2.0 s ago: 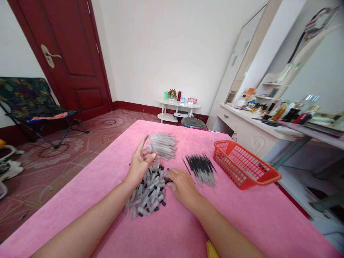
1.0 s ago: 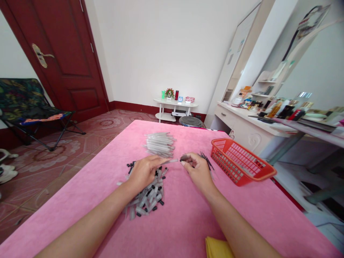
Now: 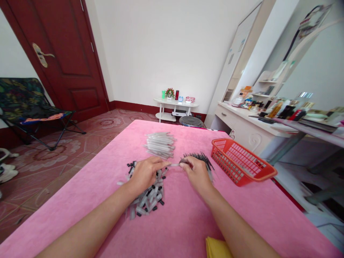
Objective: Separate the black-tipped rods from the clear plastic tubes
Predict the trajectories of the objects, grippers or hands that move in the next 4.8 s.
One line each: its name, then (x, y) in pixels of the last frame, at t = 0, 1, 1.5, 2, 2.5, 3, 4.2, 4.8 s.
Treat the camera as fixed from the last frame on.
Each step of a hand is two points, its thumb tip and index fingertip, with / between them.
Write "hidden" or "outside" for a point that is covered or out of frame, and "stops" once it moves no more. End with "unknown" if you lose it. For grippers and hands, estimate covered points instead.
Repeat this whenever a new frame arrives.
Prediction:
clear pen barrel: (170, 165) (170, 165) (171, 165) (171, 168) (171, 167) (172, 161) (149, 149) (162, 161)
clear pen cap: hidden hidden hidden hidden hidden hidden (159, 192) (181, 165)
left hand: (154, 170)/(172, 164) (154, 170)/(172, 163) (154, 170)/(172, 163) (154, 171)/(172, 166) (155, 169)/(172, 166) (153, 157)/(160, 151) (155, 151)/(156, 151) (162, 163)/(168, 160)
right hand: (183, 165)/(181, 167) (181, 166)/(182, 169) (182, 164)/(183, 172) (179, 168)/(182, 172) (179, 166)/(180, 175) (185, 168)/(184, 171) (159, 199)/(158, 194) (177, 168)/(175, 163)

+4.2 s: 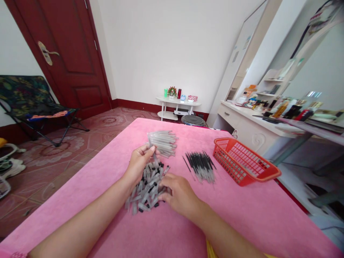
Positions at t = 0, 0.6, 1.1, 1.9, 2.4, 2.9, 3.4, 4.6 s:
clear pen barrel: (151, 147) (164, 159) (167, 163) (168, 163) (168, 163) (170, 165) (173, 167) (240, 152)
clear pen cap: (161, 189) (183, 163) (185, 161) (185, 164) (185, 162) (181, 163) (179, 166) hidden
left hand: (157, 148)/(158, 149) (164, 161)/(169, 158) (166, 166)/(170, 166) (166, 166)/(171, 162) (166, 166)/(170, 164) (168, 167)/(165, 175) (169, 169)/(168, 176) (163, 158)/(167, 150)
right hand: (160, 196)/(160, 191) (179, 166)/(177, 161) (188, 158)/(188, 156) (185, 160)/(183, 157) (186, 163)/(182, 161) (185, 164)/(179, 162) (183, 167)/(181, 170) (247, 154)/(251, 156)

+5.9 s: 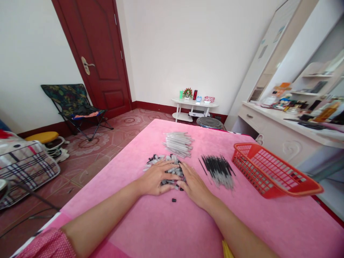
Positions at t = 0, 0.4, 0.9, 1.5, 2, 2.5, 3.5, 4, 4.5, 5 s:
clear pen barrel: hidden hidden hidden hidden hidden hidden (159, 139) (163, 142) (173, 146) (179, 150)
left hand: (174, 188)/(181, 179) (173, 188)/(181, 179) (173, 189)/(181, 179) (174, 188)/(180, 179) (173, 190)/(180, 178) (170, 185)/(178, 170) (165, 137)/(166, 137) (168, 141)/(169, 141) (174, 142)/(174, 143) (183, 147)/(183, 148)
right hand: (179, 181)/(178, 163) (179, 181)/(178, 163) (179, 181)/(178, 163) (178, 181)/(178, 163) (181, 176)/(180, 161) (187, 153)/(187, 146) (208, 160)/(206, 161) (204, 165)/(202, 167) (201, 162)/(197, 164) (202, 155)/(200, 151)

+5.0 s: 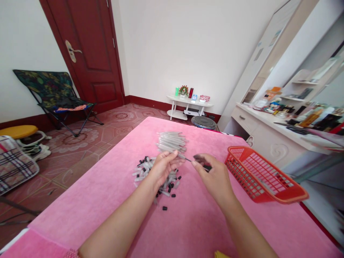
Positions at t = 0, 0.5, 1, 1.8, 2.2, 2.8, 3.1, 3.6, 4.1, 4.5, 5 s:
clear pen barrel: (172, 155) (159, 148) (163, 150) (174, 157) (176, 158) (181, 161) stops
small black pen plug: hidden (180, 177) (186, 168) (190, 162) (190, 162) (191, 164) (189, 162) hidden hidden hidden hidden
left hand: (177, 152)/(177, 153) (159, 146)/(160, 144) (167, 148)/(167, 148) (182, 154)/(180, 157) (184, 155)/(181, 157) (186, 158)/(183, 156) (185, 157)/(182, 157) (186, 157)/(183, 158) stops
right hand: (197, 162)/(195, 157) (184, 176)/(180, 174) (188, 170)/(184, 165) (192, 163)/(192, 161) (193, 164)/(193, 162) (193, 162)/(192, 166) (192, 163)/(192, 164) (192, 163)/(190, 171) stops

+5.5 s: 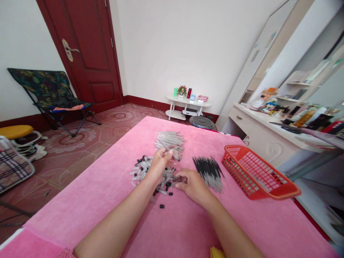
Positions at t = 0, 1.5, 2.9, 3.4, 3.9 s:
clear pen barrel: (169, 151) (190, 159) (190, 161) (190, 162) (190, 166)
clear pen cap: (175, 183) (204, 155) (202, 159) (199, 160) (199, 166)
left hand: (176, 150)/(177, 147) (185, 160)/(188, 163) (186, 162)/(188, 166) (189, 162)/(189, 167) (186, 168)/(189, 168)
right hand: (177, 183)/(174, 181) (207, 155)/(209, 153) (207, 159)/(203, 156) (204, 161)/(198, 159) (202, 164)/(201, 167)

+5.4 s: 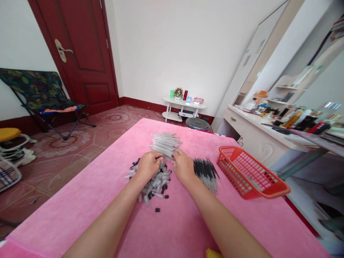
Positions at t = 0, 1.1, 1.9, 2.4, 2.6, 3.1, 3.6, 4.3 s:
black pen refill: hidden hidden hidden (187, 165) (179, 161) (177, 165) hidden hidden
black pen refill: hidden hidden hidden (187, 165) (179, 161) (177, 165) hidden hidden
left hand: (162, 158)/(166, 157) (166, 150)/(166, 154) (163, 149)/(163, 152) (163, 149)/(163, 152) (158, 147)/(160, 149) (160, 148)/(161, 149) (160, 148)/(161, 149) (155, 148)/(156, 148)
right hand: (175, 161)/(173, 157) (174, 173)/(173, 171) (192, 170)/(192, 169) (194, 171)/(194, 172) (186, 170)/(185, 172) (186, 172)/(184, 175) (193, 153)/(189, 156) (169, 183)/(163, 181)

